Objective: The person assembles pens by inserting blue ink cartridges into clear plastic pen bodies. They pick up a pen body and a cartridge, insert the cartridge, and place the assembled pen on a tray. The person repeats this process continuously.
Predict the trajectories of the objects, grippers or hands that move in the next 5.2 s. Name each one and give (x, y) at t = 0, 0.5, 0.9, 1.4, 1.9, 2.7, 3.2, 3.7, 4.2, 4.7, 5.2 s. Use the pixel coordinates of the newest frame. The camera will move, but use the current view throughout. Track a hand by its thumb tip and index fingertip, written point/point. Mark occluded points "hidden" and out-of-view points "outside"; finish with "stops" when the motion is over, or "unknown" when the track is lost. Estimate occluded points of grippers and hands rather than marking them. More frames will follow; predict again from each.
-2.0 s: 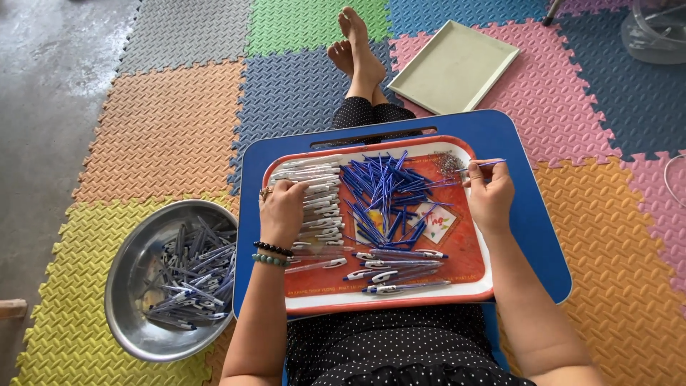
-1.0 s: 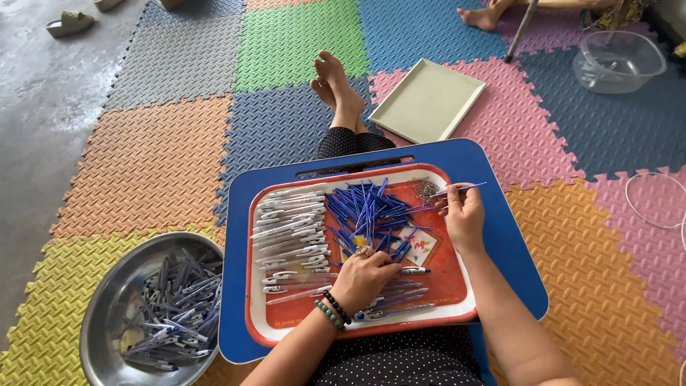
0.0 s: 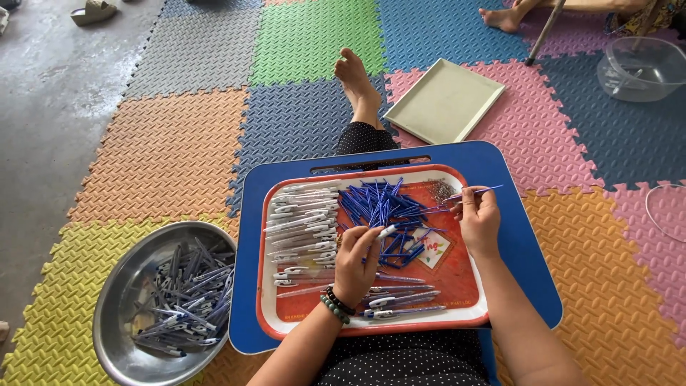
blue ink cartridge: (474, 192) (471, 192) (473, 192) (424, 210) (415, 221) (411, 230) (403, 240) (400, 222) (409, 224) (398, 219) (413, 223)
clear pen body with white clip: (372, 240) (367, 237) (358, 235) (366, 234) (375, 236) (378, 241) (379, 243) (380, 249) (391, 276) (382, 268) (383, 278)
left hand: (376, 240)/(380, 228) (372, 237)/(373, 225) (358, 234)/(362, 216) (368, 234)/(365, 215) (376, 239)/(370, 219) (384, 242)/(374, 221) (385, 244)/(373, 223) (384, 248)/(378, 226) (395, 280)/(400, 255) (385, 261)/(383, 224) (391, 269)/(395, 239)
right hand: (470, 189)/(466, 190) (468, 189)/(464, 190) (470, 188)/(466, 190) (405, 211)/(415, 208) (388, 226)/(392, 221) (380, 234)/(387, 230) (376, 235)/(381, 232) (392, 223)/(386, 216) (421, 202)/(409, 205) (399, 213)/(395, 216) (428, 202)/(419, 207)

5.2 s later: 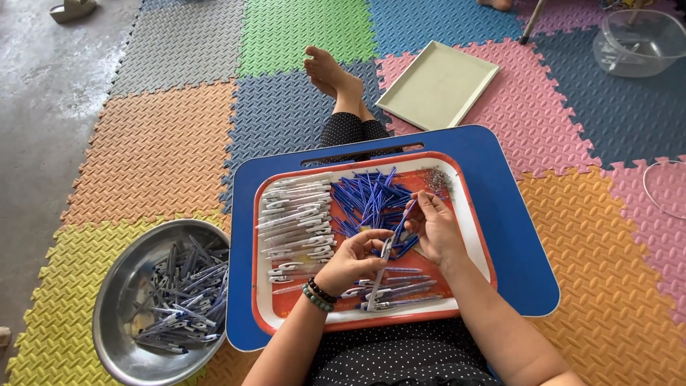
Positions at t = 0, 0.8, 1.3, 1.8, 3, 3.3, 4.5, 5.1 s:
blue ink cartridge: (407, 214) (464, 175) (481, 174) stops
clear pen body with white clip: (379, 271) (369, 246) hidden hidden hidden hidden hidden hidden
clear pen body with white clip: hidden (386, 272) (386, 272) (386, 272) (383, 254) (365, 223) (356, 241) (361, 238)
left hand: (386, 263)/(390, 231) (375, 249)/(381, 227) (305, 237)/(316, 231) (324, 260)/(315, 227) (388, 254)/(392, 251) (368, 234)/(367, 215) (348, 220)/(349, 211) (356, 229)/(355, 209)
right hand: (423, 192)/(413, 198) (455, 173)/(457, 177) (478, 171)/(468, 177) (472, 173)/(463, 178) stops

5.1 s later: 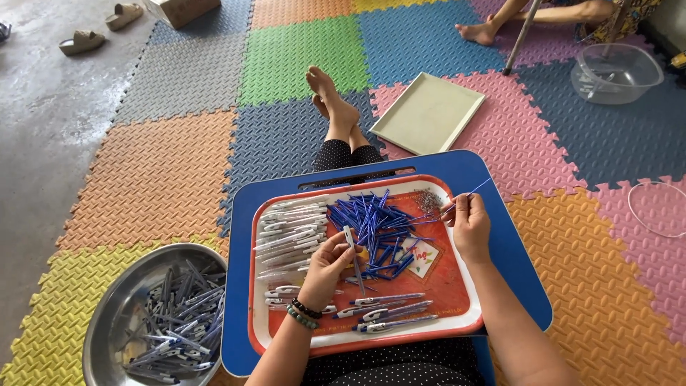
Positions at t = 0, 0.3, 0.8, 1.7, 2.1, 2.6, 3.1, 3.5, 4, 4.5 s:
blue ink cartridge: (467, 195) (467, 195) (466, 195) (465, 194) (441, 201) (387, 236) (393, 233) (389, 236) (389, 245) (390, 242)
left hand: (351, 250)/(350, 230) (351, 249)/(354, 232) (351, 247)/(355, 235) (351, 249)/(356, 235) (356, 251)/(353, 233) (361, 256)/(361, 237) (363, 260)/(360, 236) stops
right hand: (463, 195)/(453, 203) (462, 195)/(452, 203) (461, 194)/(452, 202) (461, 194)/(451, 203) (428, 207)/(422, 211) (367, 247)/(372, 240) (365, 242)/(369, 236) (361, 247)/(365, 242) (360, 250)/(364, 247) (361, 250)/(365, 248)

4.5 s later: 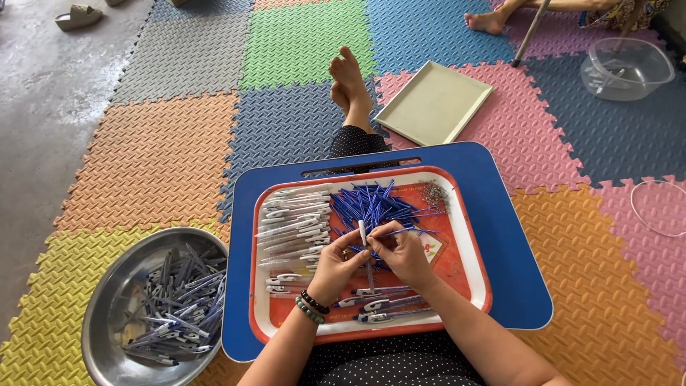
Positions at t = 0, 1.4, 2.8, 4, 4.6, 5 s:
blue ink cartridge: (394, 233) (388, 230) (382, 235) (390, 229) (457, 191) (457, 189)
clear pen body with white clip: (367, 253) (374, 275) (356, 275) (332, 264) (194, 293) hidden
left hand: (369, 250)/(363, 227) (377, 278)/(382, 250) (363, 257)/(372, 244) (343, 243)/(350, 235) (192, 299)/(191, 288) (347, 289)/(351, 286)
right hand: (365, 239)/(369, 238) (392, 220)/(388, 221) (384, 227)/(378, 230) (381, 236)/(381, 232) (442, 195)/(445, 196) (442, 196)/(444, 198)

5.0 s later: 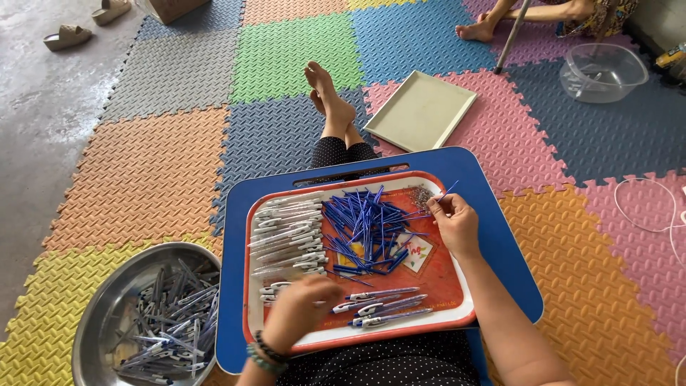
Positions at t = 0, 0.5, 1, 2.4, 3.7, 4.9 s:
blue ink cartridge: (444, 193) (440, 194) (448, 190) (385, 244) (377, 240) (373, 246)
clear pen body with white clip: (367, 302) (366, 302) (377, 244) (360, 261) (363, 281) (346, 269)
left hand: (339, 297)/(344, 293) (365, 303)/(364, 302) (352, 247)/(361, 241) (351, 240)/(350, 221) (365, 261)/(368, 251) (355, 246)/(361, 241)
right hand: (429, 201)/(432, 202) (427, 202)/(430, 205) (428, 195)/(430, 202) (358, 252)/(360, 246) (381, 224)/(375, 229) (367, 244)/(360, 246)

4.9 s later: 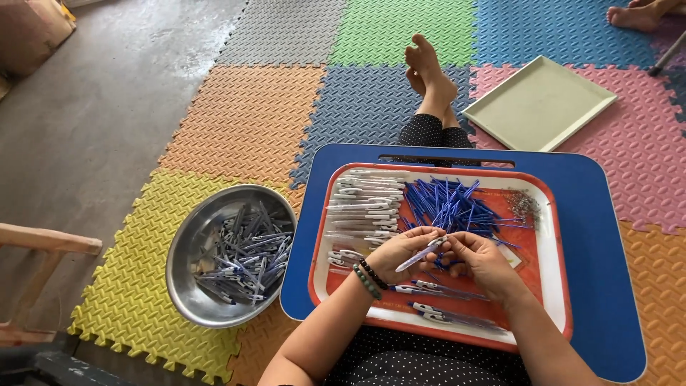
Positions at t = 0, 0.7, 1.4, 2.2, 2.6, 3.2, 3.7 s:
blue ink cartridge: (456, 240) (458, 241) (480, 225) (482, 226) (545, 211) (569, 215) (621, 175)
clear pen body with white clip: (420, 255) (420, 247) (409, 237) (412, 240) hidden hidden hidden
left hand: (437, 235)/(444, 231) (434, 234)/(443, 235) (411, 225)/(417, 231) (413, 229)/(419, 235) (339, 209)/(338, 187) (258, 230)/(251, 220) (430, 306)/(436, 298)
right hand: (450, 236)/(441, 236) (450, 239)/(441, 236) (487, 220)/(477, 214) (472, 227)/(463, 221) (534, 207)/(532, 204) (569, 212)/(562, 209) (636, 160)/(617, 169)

